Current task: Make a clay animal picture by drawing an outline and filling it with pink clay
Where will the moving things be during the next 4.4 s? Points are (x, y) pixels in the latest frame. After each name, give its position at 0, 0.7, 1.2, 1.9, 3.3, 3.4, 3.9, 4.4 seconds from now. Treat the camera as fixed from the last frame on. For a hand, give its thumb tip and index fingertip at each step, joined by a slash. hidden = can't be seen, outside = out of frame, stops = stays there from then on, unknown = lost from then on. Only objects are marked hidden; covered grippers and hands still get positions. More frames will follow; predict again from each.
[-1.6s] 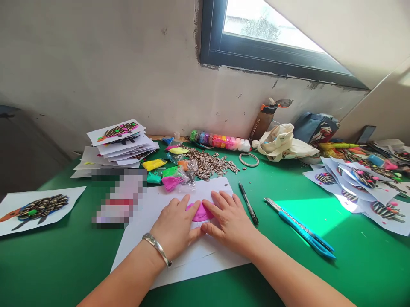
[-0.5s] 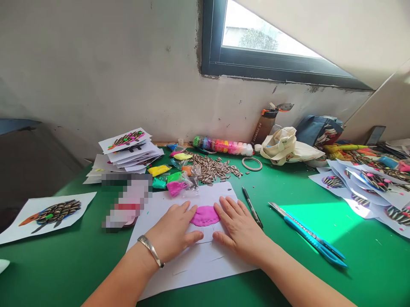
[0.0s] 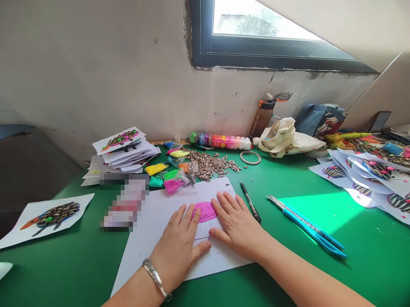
left hand: (208, 243)/(200, 212) (218, 254)/(209, 214) (224, 254)/(214, 209) unknown

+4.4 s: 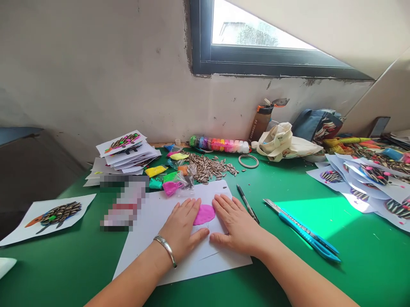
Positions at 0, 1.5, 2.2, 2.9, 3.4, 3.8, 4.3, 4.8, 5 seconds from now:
left hand: (206, 229)/(202, 204) (197, 227)/(193, 202) (198, 229)/(192, 202) (190, 231)/(192, 208) (193, 232)/(193, 204) stops

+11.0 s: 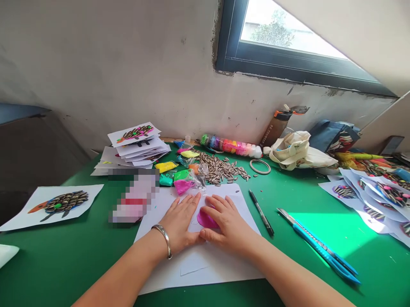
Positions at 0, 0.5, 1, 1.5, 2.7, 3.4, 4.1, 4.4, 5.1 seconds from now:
left hand: (207, 236)/(203, 195) (205, 235)/(202, 198) (206, 233)/(202, 199) (207, 238)/(203, 202) (209, 238)/(207, 203) unknown
right hand: (203, 232)/(201, 212) (203, 231)/(202, 212) (204, 229)/(204, 212) (204, 230)/(203, 215) (219, 237)/(216, 203) (220, 225)/(214, 209) (221, 230)/(215, 206) (236, 205)/(230, 192) (221, 182)/(217, 187)

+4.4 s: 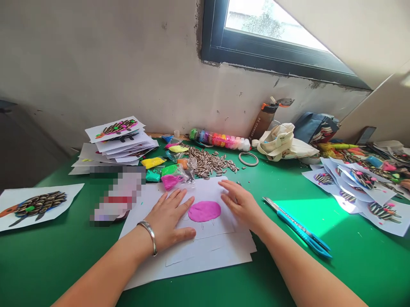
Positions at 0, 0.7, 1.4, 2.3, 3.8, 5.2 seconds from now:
striped sunflower seed: hidden hidden (220, 217) (220, 214) (221, 204) (217, 201)
left hand: (195, 232)/(194, 199) (195, 231)/(195, 200) (209, 241)/(212, 212) (212, 245)/(217, 216) unknown
right hand: (223, 198)/(217, 185) (208, 176)/(205, 181) (226, 216)/(219, 220) (225, 211)/(220, 215) (229, 204)/(223, 206) (222, 201)/(217, 204)

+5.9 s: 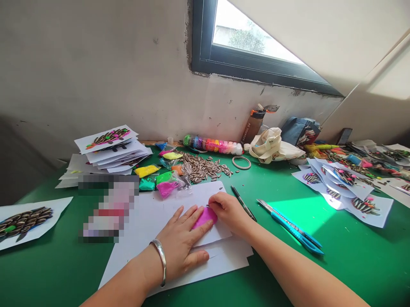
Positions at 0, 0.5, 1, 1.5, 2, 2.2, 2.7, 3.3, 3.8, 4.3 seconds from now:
left hand: (207, 252)/(214, 221) (208, 252)/(211, 217) (206, 253)/(209, 214) (208, 254)/(208, 214) (208, 253)/(208, 214) (205, 254)/(206, 211) (198, 247)/(206, 220) (199, 250)/(205, 222) (204, 253)/(206, 226) (208, 257)/(206, 225)
right hand: (214, 204)/(210, 208) (211, 204)/(207, 209) (208, 204)/(204, 209) (208, 205)/(205, 211) (208, 205)/(206, 211) (209, 204)/(205, 209) (207, 203)/(203, 209) (204, 204)/(199, 209) (202, 205)/(197, 210) (201, 206)/(197, 212)

